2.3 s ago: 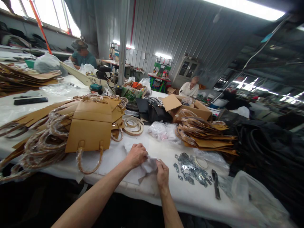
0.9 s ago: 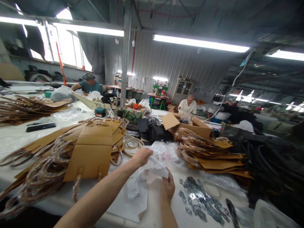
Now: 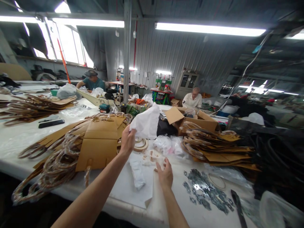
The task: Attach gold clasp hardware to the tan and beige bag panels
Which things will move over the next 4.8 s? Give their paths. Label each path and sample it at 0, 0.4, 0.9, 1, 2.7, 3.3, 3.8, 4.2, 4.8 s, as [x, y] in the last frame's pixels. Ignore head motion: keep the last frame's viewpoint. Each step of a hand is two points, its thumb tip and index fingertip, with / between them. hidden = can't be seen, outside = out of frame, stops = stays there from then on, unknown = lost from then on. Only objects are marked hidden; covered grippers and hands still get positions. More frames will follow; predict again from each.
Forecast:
large white wrapping sheet: [145, 123] [115, 171] [113, 170] [113, 170] [138, 207] [140, 208] [134, 214] hidden hidden
small white wrapping packet: [137, 172] [137, 172] [137, 172] [137, 172] [150, 168] [162, 155] [158, 156] [155, 165] [162, 153]
left hand: [136, 129]/[138, 130] [109, 181]/[110, 180] [108, 179]/[109, 178] [109, 179]/[110, 177] [135, 183]/[134, 191] [132, 191]/[147, 183] [143, 182]/[140, 193] [153, 164]/[151, 152] [150, 144]/[155, 144]
right hand: [159, 163]/[165, 158] [164, 158]/[165, 157] [170, 144]/[171, 143] [168, 147]/[168, 145] [161, 161]/[158, 163] [170, 143]/[167, 142] [163, 145]/[160, 145] [162, 160]/[158, 160] [179, 164]/[175, 154]

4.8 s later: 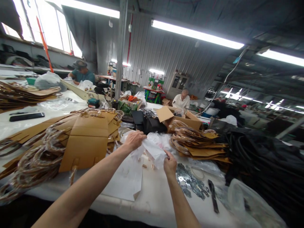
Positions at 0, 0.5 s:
small white wrapping packet: [152, 149] [148, 144]
left hand: [141, 140]/[146, 141] [135, 136]/[140, 133]
right hand: [167, 159]/[164, 150] [168, 147]/[165, 140]

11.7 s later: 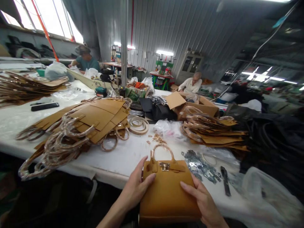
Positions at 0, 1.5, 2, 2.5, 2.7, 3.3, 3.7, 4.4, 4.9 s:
tan bag panel with handles and beige lining: [169, 191] [149, 179] [150, 188] [150, 189] [150, 189] [150, 188] [155, 185] [152, 178] [149, 172]
small gold clasp fitting: hidden hidden [143, 153] [141, 158] [140, 158] [138, 158] [137, 156] hidden hidden
left hand: [153, 174]/[147, 159] [134, 153]/[135, 153] unknown
right hand: [186, 182]/[181, 167] [149, 142]/[147, 143] [145, 155]/[145, 154] [140, 160]/[142, 158] [140, 160]/[140, 158] [138, 159]/[138, 158] [138, 159]/[136, 157] [164, 146]/[162, 145] [150, 137]/[147, 136]

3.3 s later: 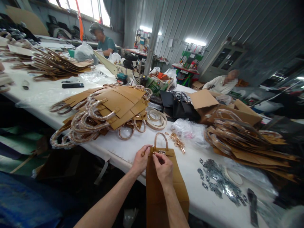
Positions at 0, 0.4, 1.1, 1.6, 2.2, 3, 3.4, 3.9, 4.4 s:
tan bag panel with handles and beige lining: [164, 189] [170, 188] [167, 179] [164, 172] [167, 189] stops
small gold clasp fitting: hidden hidden hidden hidden [176, 151] [177, 156] [178, 159] [170, 163] [167, 161]
left hand: [150, 148]/[153, 147] [152, 150]/[154, 148] [152, 149]/[152, 147] [152, 149]/[153, 148] [153, 150]/[154, 149] [152, 152]/[152, 149] [160, 160]/[158, 158] [160, 158]/[159, 156] [175, 154]/[170, 157]
right hand: [154, 155]/[154, 153] [154, 155]/[152, 152] [183, 148]/[181, 146] [168, 134]/[164, 132] [180, 154]/[174, 151] [173, 149]/[171, 148] [180, 159]/[178, 157] [172, 165]/[170, 165] [169, 164]/[166, 163]

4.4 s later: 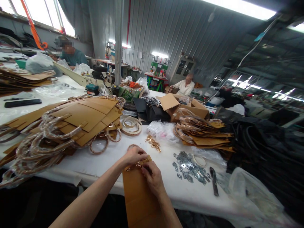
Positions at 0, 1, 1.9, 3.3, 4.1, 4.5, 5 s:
tan bag panel with handles and beige lining: [143, 195] [146, 201] [144, 199] [143, 195] [192, 222] [173, 210] [158, 203]
small gold clasp fitting: [142, 165] [150, 158] [151, 159] [149, 159] hidden hidden hidden
left hand: [148, 156]/[146, 160] [146, 155]/[141, 156] [146, 155]/[144, 160] [147, 154]/[144, 159] [175, 177]/[172, 200] [145, 160]/[155, 161] [132, 158]/[137, 161]
right hand: [144, 167]/[142, 167] [151, 159]/[151, 158] [152, 161]/[152, 160] [151, 162]/[149, 158] unknown

